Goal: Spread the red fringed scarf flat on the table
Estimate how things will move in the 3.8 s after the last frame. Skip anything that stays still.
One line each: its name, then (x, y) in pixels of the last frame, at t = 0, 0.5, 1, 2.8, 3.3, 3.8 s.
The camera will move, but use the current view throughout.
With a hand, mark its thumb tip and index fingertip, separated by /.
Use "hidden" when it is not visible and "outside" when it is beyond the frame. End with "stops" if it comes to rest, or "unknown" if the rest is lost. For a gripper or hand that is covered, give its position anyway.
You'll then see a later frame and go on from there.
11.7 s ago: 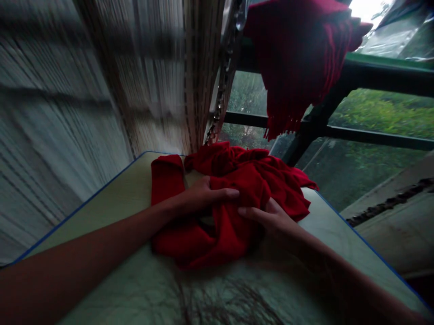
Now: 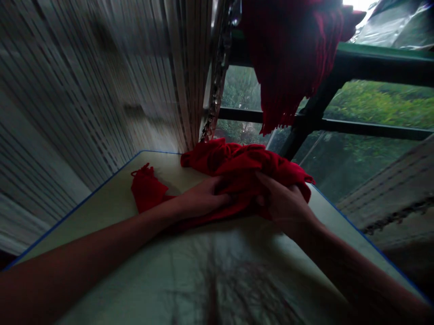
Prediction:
red fringed scarf: (237, 188) (226, 193) (228, 191) (228, 184) (227, 193) (228, 207)
left hand: (244, 198)/(246, 186) (219, 160)/(222, 173) (223, 166)/(223, 173) unknown
right hand: (250, 173)/(259, 185) (236, 187)/(239, 189) (246, 198)/(256, 199) (232, 193)/(231, 206) (247, 173)/(241, 172) (237, 182)/(230, 180)

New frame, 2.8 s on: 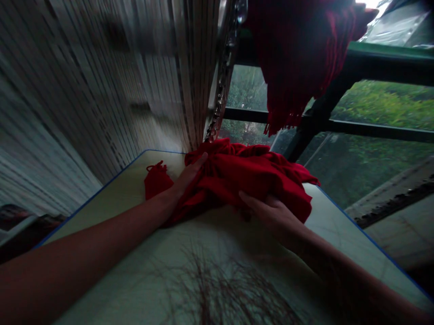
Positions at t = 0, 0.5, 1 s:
red fringed scarf: (234, 183) (232, 193) (234, 206)
right hand: (238, 192)/(237, 206) (254, 173)/(246, 172) (244, 181)/(235, 180)

